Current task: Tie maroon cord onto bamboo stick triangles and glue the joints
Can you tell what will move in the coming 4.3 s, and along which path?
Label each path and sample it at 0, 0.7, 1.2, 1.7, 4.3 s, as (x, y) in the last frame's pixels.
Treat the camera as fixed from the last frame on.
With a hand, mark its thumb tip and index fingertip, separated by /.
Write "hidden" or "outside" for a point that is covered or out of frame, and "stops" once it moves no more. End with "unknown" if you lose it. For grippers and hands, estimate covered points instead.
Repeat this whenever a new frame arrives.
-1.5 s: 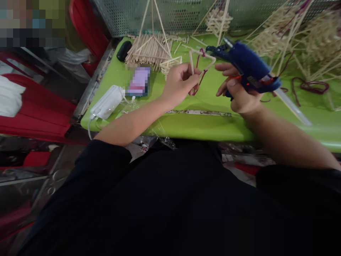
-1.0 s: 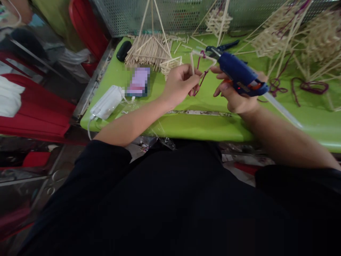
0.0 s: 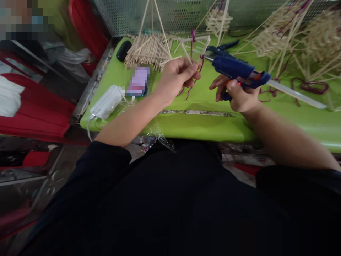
bamboo stick frame with maroon cord: (196, 49) (198, 48) (196, 46) (198, 46) (203, 47)
left hand: (203, 61)/(196, 72) (204, 61)/(198, 73) (201, 59)/(197, 73) (203, 57)/(198, 71) (195, 61)/(189, 75)

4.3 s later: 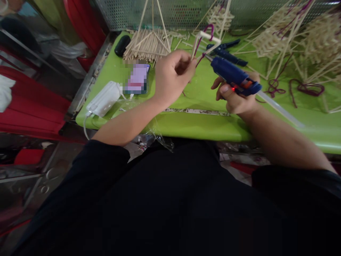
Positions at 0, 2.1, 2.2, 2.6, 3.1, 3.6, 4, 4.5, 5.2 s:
blue hot glue gun: hidden hidden hidden (260, 44) (253, 49) (264, 44) (262, 46) (255, 49) (251, 50)
bamboo stick frame with maroon cord: (205, 44) (200, 45) (201, 46) (207, 60) (210, 66) (216, 61) (216, 61) (214, 65) (213, 67)
left hand: (196, 58)/(190, 73) (194, 51)/(191, 67) (193, 53)/(191, 68) (203, 65)/(197, 77) (206, 72)/(201, 81) (198, 88)/(202, 77) (210, 92)/(205, 68) (203, 67)/(205, 81) (202, 84)/(207, 79)

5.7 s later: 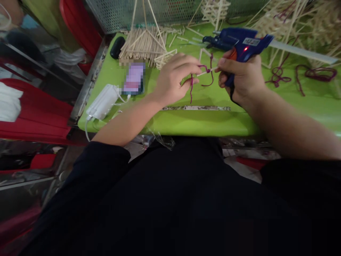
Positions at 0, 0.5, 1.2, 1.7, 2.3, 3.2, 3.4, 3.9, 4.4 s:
blue hot glue gun: (244, 41) (238, 43) (243, 53) (235, 59) stops
bamboo stick frame with maroon cord: (207, 63) (204, 67) (194, 46) (192, 46) (192, 47) (191, 44) (191, 44) (190, 42) (193, 46)
left hand: (199, 77)/(199, 75) (192, 76)/(194, 78) (184, 59)/(183, 56) (182, 58)/(183, 57) (182, 57)/(186, 58) (184, 57)/(185, 58) (182, 58)/(183, 57) (184, 52)/(180, 55) (186, 52)/(186, 60)
right hand: (214, 63)/(225, 59) (218, 56)/(222, 62) (230, 74)/(219, 73) (224, 77)/(217, 83) (224, 74)/(221, 83) (221, 74)/(218, 83) (221, 74)/(219, 84) (222, 78)/(214, 75) (224, 77)/(215, 79)

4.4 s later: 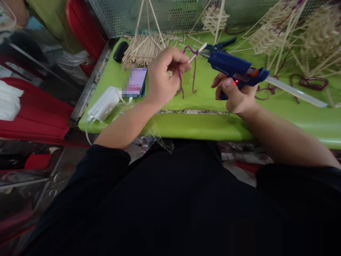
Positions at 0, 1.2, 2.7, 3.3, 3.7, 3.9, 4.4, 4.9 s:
blue hot glue gun: (233, 66) (231, 67) (228, 64) (229, 65) (226, 67) (226, 66) (239, 61) (285, 50)
bamboo stick frame with maroon cord: (194, 55) (196, 55) (193, 63) (194, 58) (193, 57) (193, 57) (194, 54) (204, 67)
left hand: (188, 59)/(188, 67) (191, 59)/(186, 65) (190, 55)/(185, 64) (191, 55)/(183, 62) (191, 61)/(182, 64) (189, 55)/(184, 63) (181, 56)/(184, 54) (181, 91)/(189, 89)
right hand: (223, 84)/(215, 85) (221, 83)/(218, 88) (217, 81)/(214, 81) (219, 78)/(214, 83) (216, 81)/(213, 83) (215, 79)/(214, 84) (230, 77)/(219, 84) (282, 68)/(251, 84)

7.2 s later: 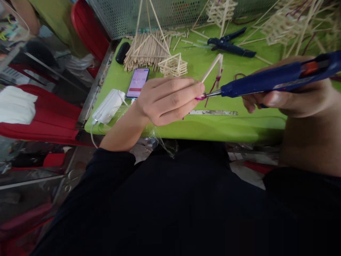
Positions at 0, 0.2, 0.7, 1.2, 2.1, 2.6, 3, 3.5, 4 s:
blue hot glue gun: (272, 79) (272, 79) (275, 77) (280, 73) (261, 75) (289, 47) (259, 52) (251, 57) (249, 57)
bamboo stick frame with maroon cord: (212, 78) (211, 77) (209, 73) (209, 65) (203, 50) (200, 51) (200, 57) (204, 59) (203, 61)
left hand: (193, 99)/(194, 100) (187, 101)/(194, 107) (189, 95)/(190, 96) (183, 80)/(179, 82) (179, 65)/(179, 61) (187, 44)/(183, 57) (180, 53)/(182, 59) (184, 55)/(183, 60) (186, 56)/(185, 63)
right hand: (258, 103)/(256, 103) (261, 103)/(261, 104) (263, 102)/(262, 100) (266, 102)/(257, 91) (244, 96)/(238, 89) (277, 63)/(253, 73) (257, 61)/(233, 81) (252, 69)/(228, 86) (275, 58)/(226, 86)

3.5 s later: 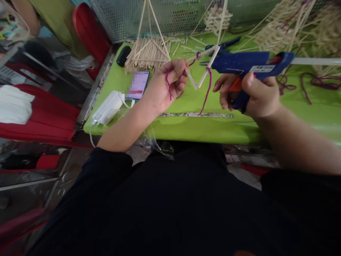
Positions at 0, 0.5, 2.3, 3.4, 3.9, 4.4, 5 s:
blue hot glue gun: (245, 65) (243, 64) (271, 75) hidden (217, 76) stops
bamboo stick frame with maroon cord: (202, 65) (202, 66) hidden (195, 64) (196, 70) (190, 68) (195, 80)
right hand: (246, 75)/(224, 90) (265, 66)/(223, 90) (274, 87)/(240, 102) unknown

